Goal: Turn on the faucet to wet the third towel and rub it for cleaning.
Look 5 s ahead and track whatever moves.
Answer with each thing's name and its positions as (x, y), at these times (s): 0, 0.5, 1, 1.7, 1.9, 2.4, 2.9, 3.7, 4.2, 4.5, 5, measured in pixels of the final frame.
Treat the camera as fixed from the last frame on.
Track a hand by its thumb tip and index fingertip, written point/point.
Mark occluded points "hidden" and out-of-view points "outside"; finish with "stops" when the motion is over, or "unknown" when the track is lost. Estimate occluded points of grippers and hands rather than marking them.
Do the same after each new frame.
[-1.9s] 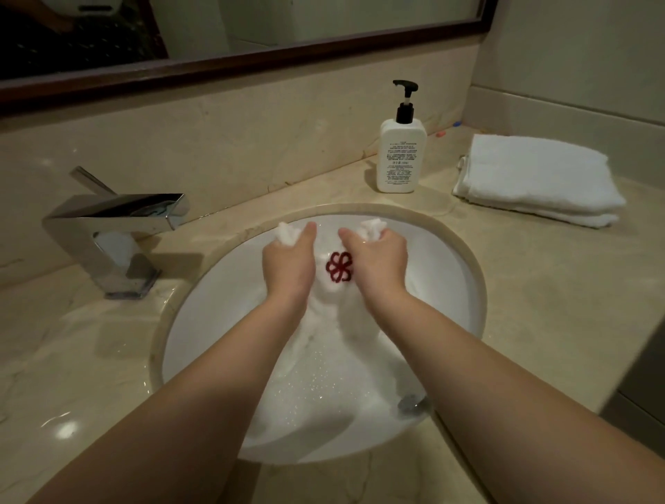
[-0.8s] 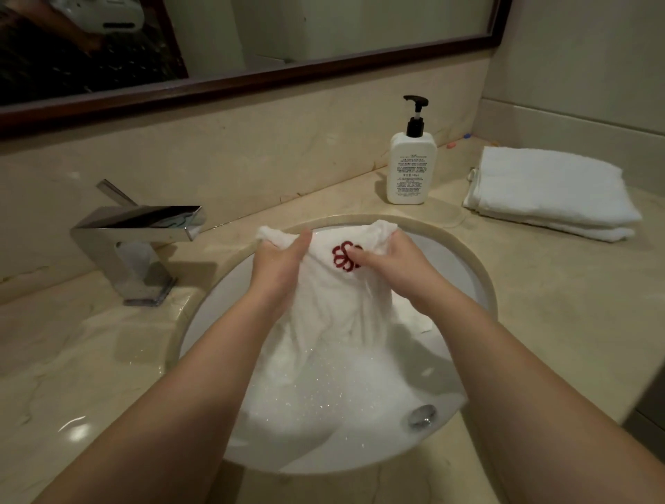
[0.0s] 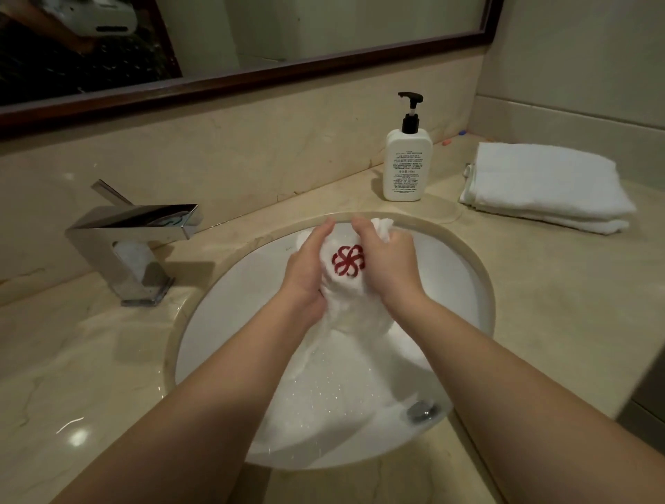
white towel with red flower emblem: (348, 301) (347, 306) (336, 335) (360, 314) (343, 328) (344, 330) (359, 314) (353, 313) (334, 343) (334, 344) (356, 320)
left hand: (340, 223)/(353, 243) (315, 227)/(329, 240) (328, 227)/(345, 250) (341, 233)/(365, 253) (335, 233)/(364, 254) (333, 239)/(359, 257) (337, 237)/(363, 252) (334, 241)/(364, 254) (327, 240)/(351, 254) (323, 240)/(349, 251) (335, 242)/(370, 247)
right hand: (351, 216)/(352, 250) (372, 215)/(370, 249) (335, 221)/(332, 266) (361, 218)/(356, 253) (347, 222)/(348, 263) (344, 227)/(344, 265) (363, 216)/(359, 253) (349, 216)/(347, 257) (333, 227)/(341, 273) (334, 223)/(339, 271) (359, 210)/(355, 253)

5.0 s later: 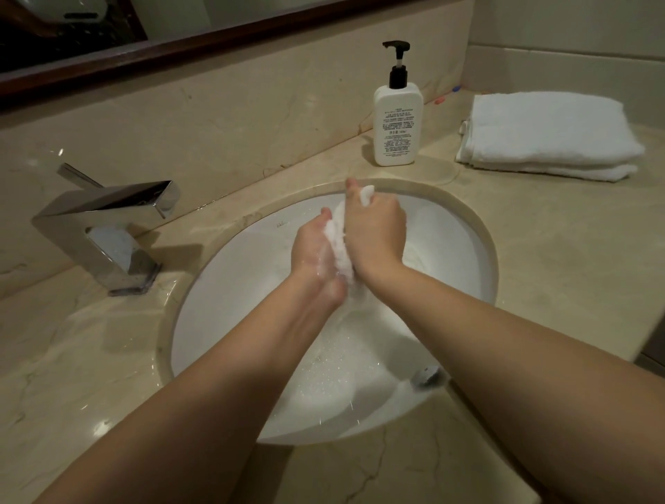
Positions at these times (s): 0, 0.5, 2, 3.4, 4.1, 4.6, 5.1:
white towel with red flower emblem: (353, 291) (356, 286) (338, 302) (339, 290) (343, 297) (337, 268) (350, 226)
left hand: (325, 212)/(362, 214) (322, 211)/(362, 213) (313, 208)/(344, 221) (326, 273)/(322, 268) (338, 278)/(321, 293) (307, 206)/(305, 232) (290, 124)/(292, 171)
right hand: (348, 174)/(347, 221) (353, 175)/(352, 222) (328, 189)/(337, 237) (347, 258)/(352, 255) (351, 263)/(360, 272) (355, 198)/(360, 220) (381, 104)/(381, 142)

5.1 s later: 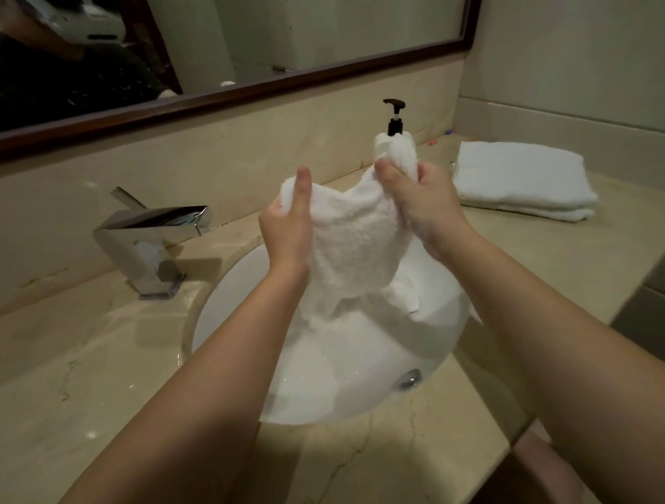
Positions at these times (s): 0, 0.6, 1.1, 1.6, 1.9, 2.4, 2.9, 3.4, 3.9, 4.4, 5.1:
white towel with red flower emblem: (351, 249) (347, 287) (352, 301) (350, 300) (348, 312) (351, 311) (346, 308) (351, 312) (347, 314) (343, 320) (342, 325)
left hand: (307, 168)/(306, 203) (319, 218)/(324, 229) (331, 221)/(350, 237) (328, 208)/(356, 241) (323, 213)/(349, 241) (323, 219)/(349, 243) (322, 223)/(350, 243) (329, 223)/(356, 247) (325, 223)/(351, 246) (329, 221)/(358, 243) (330, 222)/(351, 245)
right hand: (379, 157)/(379, 184) (363, 194)/(360, 223) (347, 206)/(349, 245) (354, 210)/(349, 248) (340, 215)/(338, 255) (344, 216)/(343, 256) (339, 214)/(342, 256) (345, 217)/(343, 256) (339, 215)/(345, 257) stops

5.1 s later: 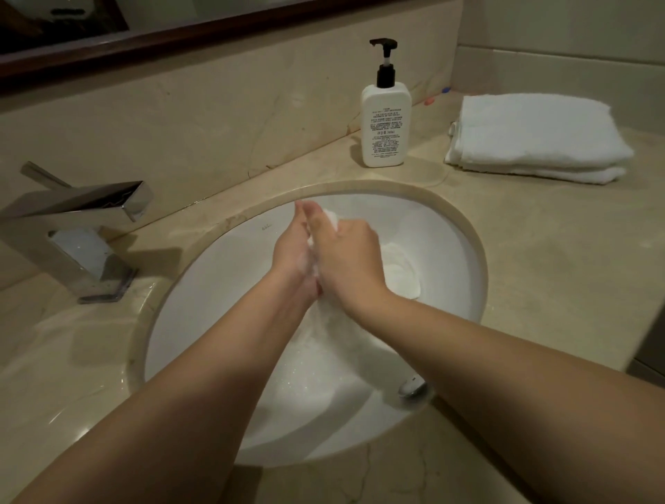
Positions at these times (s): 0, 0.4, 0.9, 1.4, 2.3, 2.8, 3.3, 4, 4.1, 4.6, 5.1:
white towel with red flower emblem: (328, 322) (345, 301) (327, 326) (347, 299) (346, 299) (325, 325) (348, 302) (338, 314) (333, 318) (343, 310) (346, 300)
left hand: (310, 197)/(336, 225) (317, 195)/(355, 224) (297, 197)/(331, 225) (310, 200)/(360, 223) (314, 197)/(360, 227) (303, 204)/(332, 229) (308, 199)/(359, 230) (307, 205)/(351, 232) (304, 208)/(343, 233) (308, 204)/(353, 230) (311, 202)/(355, 237)
right hand: (317, 193)/(326, 243) (340, 183)/(340, 232) (314, 197)/(318, 247) (339, 176)/(342, 228) (338, 177)/(339, 230) (305, 203)/(320, 255) (336, 185)/(341, 239) (323, 194)/(330, 247) (318, 196)/(323, 245) (327, 191)/(333, 243) (337, 187)/(342, 241)

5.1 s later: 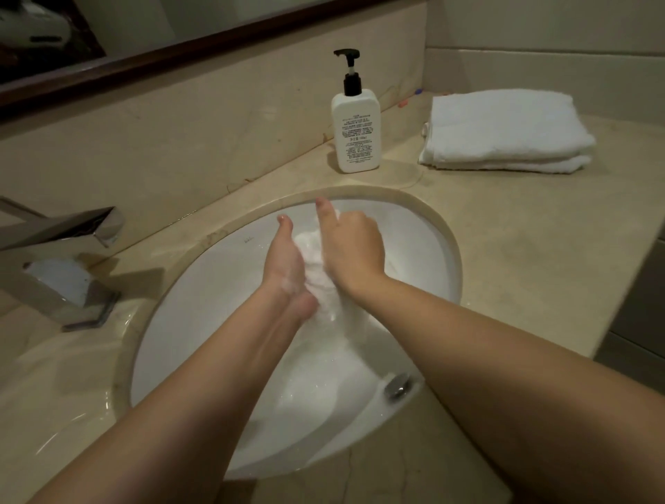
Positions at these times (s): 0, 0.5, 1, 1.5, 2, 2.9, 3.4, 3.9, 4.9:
white towel with red flower emblem: (329, 307) (307, 340) (320, 324) (323, 293) (324, 302) (310, 257) (329, 260) (325, 266) (322, 273)
left hand: (287, 213)/(335, 243) (274, 222)/(315, 242) (282, 212)/(323, 244) (291, 216)/(317, 243) (319, 289)/(303, 306) (283, 197)/(286, 203) (251, 160)/(266, 202) (239, 208)/(260, 237) (281, 205)/(286, 213)
right hand: (310, 197)/(320, 249) (277, 225)/(295, 264) (296, 207)/(313, 260) (320, 203)/(336, 237) (326, 274)/(343, 266) (318, 210)/(319, 208) (361, 162)/(370, 198) (372, 181)/(382, 200) (327, 173)/(325, 186)

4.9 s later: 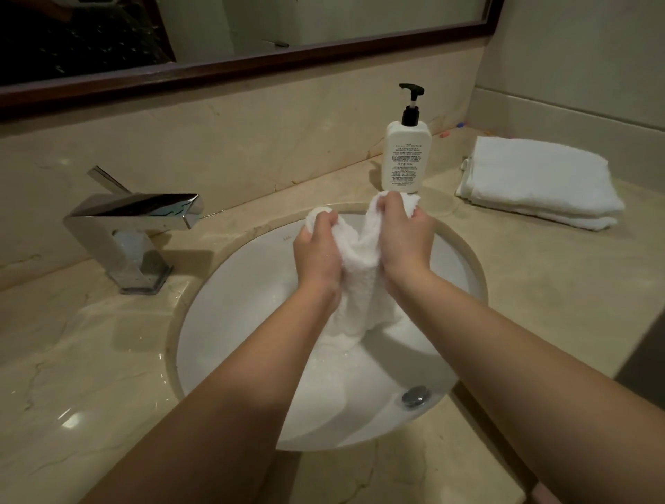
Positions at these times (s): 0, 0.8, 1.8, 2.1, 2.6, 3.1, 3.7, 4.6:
white towel with red flower emblem: (362, 283) (361, 298) (347, 321) (343, 325) (358, 306) (352, 319) (359, 306) (350, 321)
left hand: (334, 216)/(339, 224) (351, 207)/(367, 241) (326, 224)/(356, 247) (324, 223)/(355, 245) (338, 220)/(374, 241) (331, 225)/(361, 244) (348, 220)/(373, 236) (337, 222)/(365, 244)
right hand: (382, 196)/(378, 207) (362, 200)/(362, 241) (328, 224)/(334, 264) (329, 223)/(335, 263) (364, 206)/(358, 245) (333, 222)/(342, 260) (350, 206)/(356, 245) (328, 223)/(344, 265)

